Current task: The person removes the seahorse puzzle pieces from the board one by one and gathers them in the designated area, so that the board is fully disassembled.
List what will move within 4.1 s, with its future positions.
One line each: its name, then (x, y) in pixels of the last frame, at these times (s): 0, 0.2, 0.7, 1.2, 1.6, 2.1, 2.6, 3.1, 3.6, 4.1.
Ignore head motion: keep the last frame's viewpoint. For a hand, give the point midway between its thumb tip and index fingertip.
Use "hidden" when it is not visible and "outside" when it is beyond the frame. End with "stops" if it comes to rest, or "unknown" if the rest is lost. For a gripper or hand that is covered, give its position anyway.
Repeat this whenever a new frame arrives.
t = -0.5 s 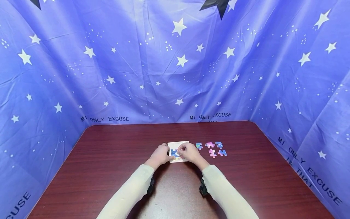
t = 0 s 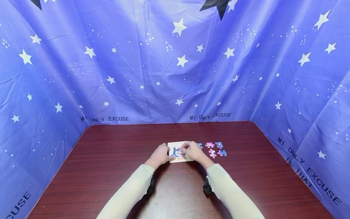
blue and white puzzle piece: (177, 151) (179, 150) (190, 150) (204, 153) (215, 157) (215, 157) (206, 155) (202, 155) stops
right hand: (183, 151) (185, 150) (196, 150) (212, 153) (223, 158) (223, 158) (214, 156) (210, 155) stops

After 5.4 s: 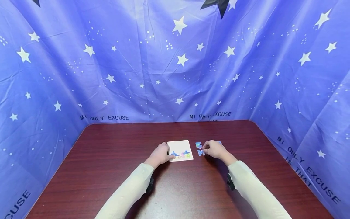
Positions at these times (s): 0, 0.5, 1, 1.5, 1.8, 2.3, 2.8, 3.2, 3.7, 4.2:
left hand: (174, 158) (174, 157) (179, 156) (181, 160) stops
right hand: (206, 151) (195, 155) (191, 155) (191, 156) (190, 155) (191, 155) (191, 155) (191, 156) (193, 154) (196, 154)

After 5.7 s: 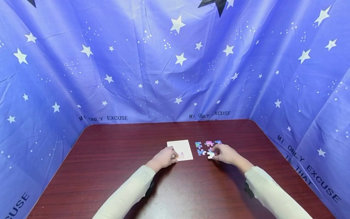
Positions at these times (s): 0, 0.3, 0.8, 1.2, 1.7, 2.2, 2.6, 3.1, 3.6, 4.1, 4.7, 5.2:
yellow and blue corner puzzle piece: (211, 155) (215, 156) (220, 158) (223, 160) stops
right hand: (216, 156) (220, 157) (225, 159) (228, 161) (231, 161) (231, 161) (230, 161) (230, 161) (229, 158) (220, 154) (203, 152) (193, 154)

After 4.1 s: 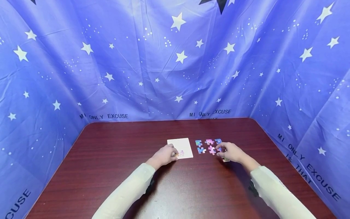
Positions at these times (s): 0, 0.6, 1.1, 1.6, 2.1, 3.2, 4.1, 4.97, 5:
right hand: (220, 153) (203, 150) (193, 152) (188, 152) (184, 154) stops

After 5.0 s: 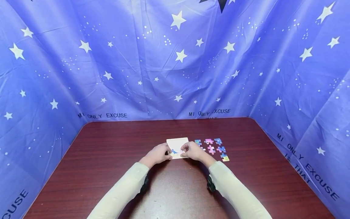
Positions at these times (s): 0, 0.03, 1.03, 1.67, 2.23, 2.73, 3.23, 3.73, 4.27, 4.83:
pink edge puzzle piece: (181, 153) (181, 153) (181, 153) (181, 152) (183, 152) (186, 153) (188, 154) (192, 155) (200, 157) (210, 160)
right hand: (183, 154) (183, 154) (183, 154) (183, 153) (185, 153) (189, 153) (192, 154) (197, 156) (204, 158) (215, 161)

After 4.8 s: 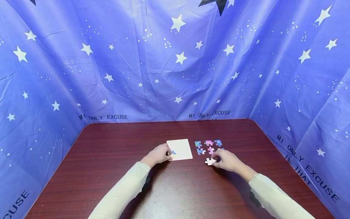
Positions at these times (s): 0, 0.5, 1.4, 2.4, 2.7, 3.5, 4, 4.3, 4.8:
right hand: (215, 163) (218, 162) (219, 161) (210, 158) (204, 158) (186, 156) (179, 155) stops

